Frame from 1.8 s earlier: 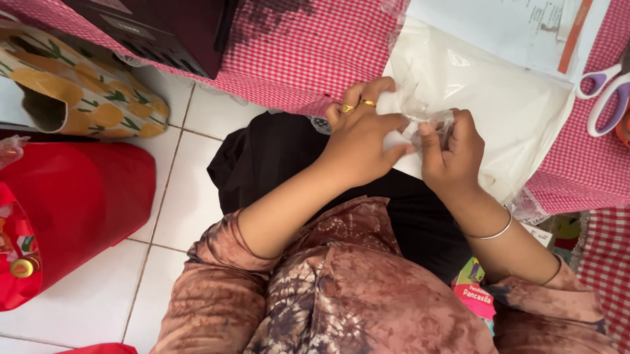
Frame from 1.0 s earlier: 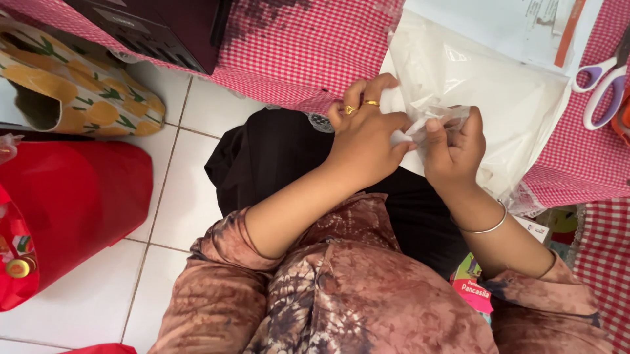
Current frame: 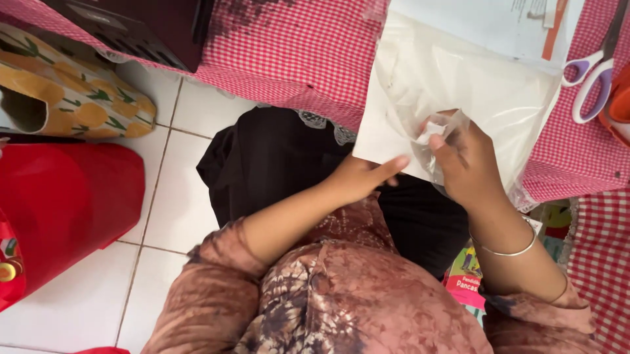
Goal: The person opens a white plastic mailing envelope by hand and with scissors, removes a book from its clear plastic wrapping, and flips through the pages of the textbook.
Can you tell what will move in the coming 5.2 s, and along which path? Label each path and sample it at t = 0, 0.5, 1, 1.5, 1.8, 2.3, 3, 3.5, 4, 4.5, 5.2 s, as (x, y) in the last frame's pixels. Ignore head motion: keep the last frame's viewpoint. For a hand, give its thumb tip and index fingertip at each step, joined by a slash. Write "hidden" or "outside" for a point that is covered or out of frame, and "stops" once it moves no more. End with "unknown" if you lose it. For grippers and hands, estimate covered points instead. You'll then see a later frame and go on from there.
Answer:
pink and white Pancasila textbook: (468, 74) (466, 75) (463, 78) (464, 82) (463, 82) (462, 82) (460, 81) (461, 82) (462, 85) (447, 75) (449, 81)
clear plastic wrapping: (448, 108) (444, 106) (430, 104) (432, 104) (431, 102) (430, 109) (435, 105) (441, 103) (446, 101) (434, 100) (413, 104)
left hand: (416, 156)/(408, 165) (415, 147)/(410, 170) (411, 152)/(407, 166) (410, 154)/(405, 171) (411, 153)/(404, 170) (415, 152)/(411, 181) (413, 149)/(409, 182) (414, 149)/(410, 182) (415, 149)/(409, 183) (383, 148)/(385, 158) (411, 153)/(404, 167)
right hand: (432, 130)/(426, 125) (412, 158)/(434, 156) (417, 143)/(427, 141) (419, 138)/(430, 142) (421, 136)/(431, 141) (416, 141)/(430, 143) (421, 130)/(429, 137) (426, 127)/(431, 131) (431, 124)/(437, 125) (404, 197)/(429, 151) (406, 163)/(426, 162)

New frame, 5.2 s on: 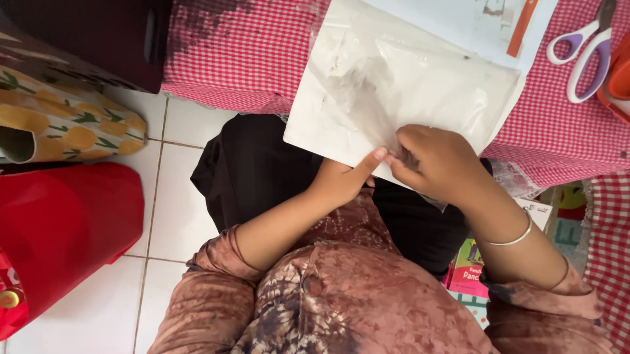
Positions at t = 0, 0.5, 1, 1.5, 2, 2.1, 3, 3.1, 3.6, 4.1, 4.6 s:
pink and white Pancasila textbook: (421, 71) (420, 56) (407, 57) (406, 58) (405, 58) (405, 59) (404, 66) (406, 65) (404, 65) stops
clear plastic wrapping: (389, 98) (388, 63) (394, 61) (399, 63) (408, 62) (409, 63) (400, 81) (407, 79) (385, 80) (390, 81) (410, 80)
left hand: (388, 150)/(385, 164) (376, 118)/(373, 140) (365, 114)/(363, 152) (360, 114)/(360, 151) (359, 114)/(361, 149) (360, 115)/(361, 150) (391, 137)/(380, 161) (395, 133)/(394, 110) (387, 140)/(383, 160) (386, 141)/(383, 160) (384, 143)/(377, 163)
right hand: (387, 161)/(408, 158) (381, 104)/(396, 118) (384, 94)/(395, 116) (391, 89)/(399, 112) (402, 85)/(408, 110) (403, 83)/(409, 108) (394, 125)/(399, 120) (381, 181)/(411, 141) (404, 131)/(412, 144) (416, 126)/(416, 136) (423, 121)/(426, 134)

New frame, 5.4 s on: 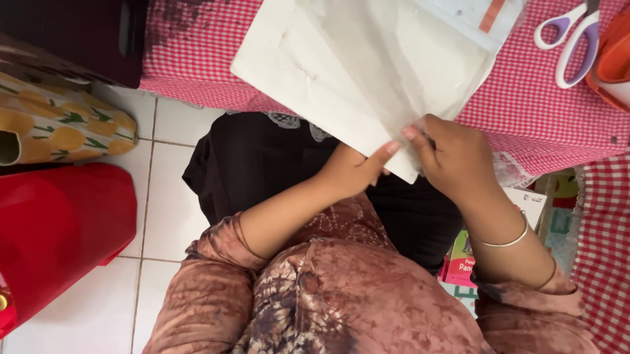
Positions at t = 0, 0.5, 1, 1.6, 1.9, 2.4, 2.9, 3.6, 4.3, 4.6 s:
pink and white Pancasila textbook: (382, 57) (379, 60) (378, 60) (378, 58) (377, 58) (377, 56) (367, 49) (380, 36) (387, 25) (380, 27)
clear plastic wrapping: (389, 69) (388, 66) (407, 67) (425, 61) (424, 60) (434, 56) (480, 51) (446, 29) (436, 10) (430, 11)
left hand: (398, 142)/(393, 159) (391, 145)/(384, 166) (389, 148)/(381, 173) (391, 149)/(382, 175) (391, 150)/(380, 175) (391, 150)/(380, 178) (378, 153)/(364, 174) (420, 217)/(387, 194) (438, 118)/(429, 103) (433, 119)/(417, 92)
right hand: (408, 135)/(422, 141) (418, 120)/(425, 138) (431, 118)/(433, 140) (447, 113)/(448, 136) (449, 108)/(448, 128) (461, 102)/(455, 117) (506, 76)/(505, 107) (470, 62)/(507, 69) (464, 126)/(516, 54) (437, 116)/(471, 60)

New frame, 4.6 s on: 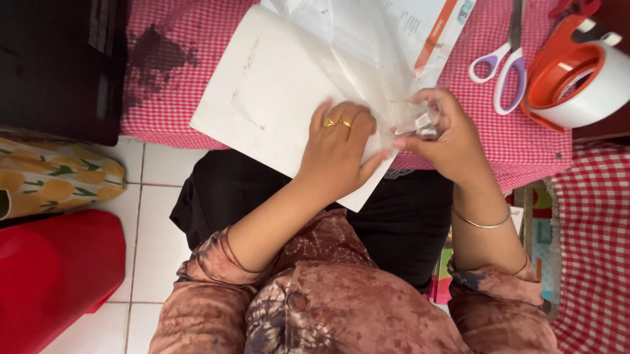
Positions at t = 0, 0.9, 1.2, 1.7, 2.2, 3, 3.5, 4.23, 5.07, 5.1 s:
pink and white Pancasila textbook: (330, 79) (320, 85) (325, 76) (325, 39) stops
clear plastic wrapping: (374, 61) (423, 69) (486, 64) (591, 57) (612, 146) (502, 165) (506, 214) outside outside outside
left hand: (389, 153)/(370, 131) (387, 168)/(376, 101) (388, 167)/(376, 102) (386, 166)/(372, 102) (453, 233)/(468, 165) (541, 230)/(484, 109) (455, 186)/(481, 168) (615, 273)/outside unknown
right hand: (393, 149)/(416, 98) (431, 103)/(456, 84) (479, 86)/(514, 71) outside outside (492, 203)/(501, 188) (470, 281)/(586, 279) outside outside outside

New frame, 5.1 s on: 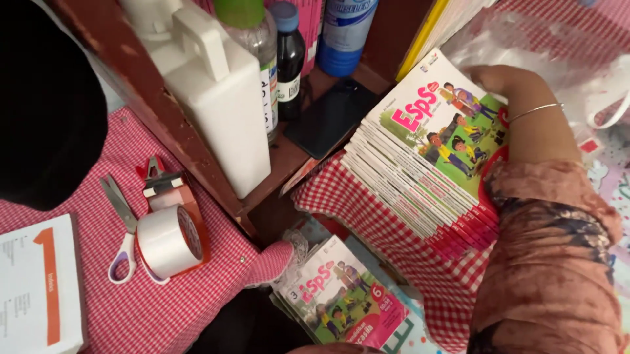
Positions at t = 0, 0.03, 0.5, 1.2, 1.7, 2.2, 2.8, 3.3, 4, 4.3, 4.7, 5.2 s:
pink and white Pancasila textbook: (37, 290) (37, 290) outside (63, 243) (80, 231) outside (83, 234) (90, 226) (48, 272) (68, 258) (99, 241) (91, 241)

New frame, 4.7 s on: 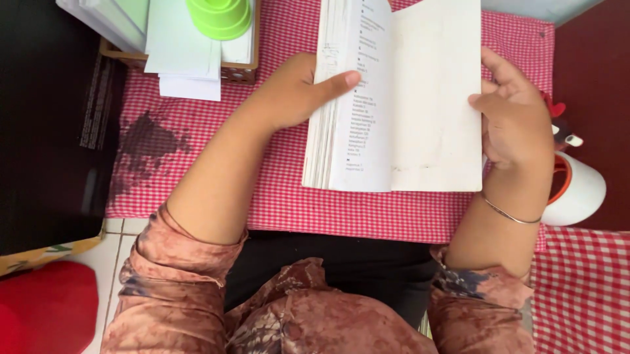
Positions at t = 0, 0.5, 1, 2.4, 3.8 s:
pink and white Pancasila textbook: (392, 98) (394, 94) (398, 94) (389, 104) outside
left hand: (357, 77)/(363, 83) (360, 80)/(366, 82) (353, 63)/(365, 93) (355, 84)/(333, 68) (522, 251)/(537, 221)
right hand: (471, 101)/(475, 48) (435, 123)/(458, 57) (457, 83)/(464, 47) (440, 109)/(442, 81) outside

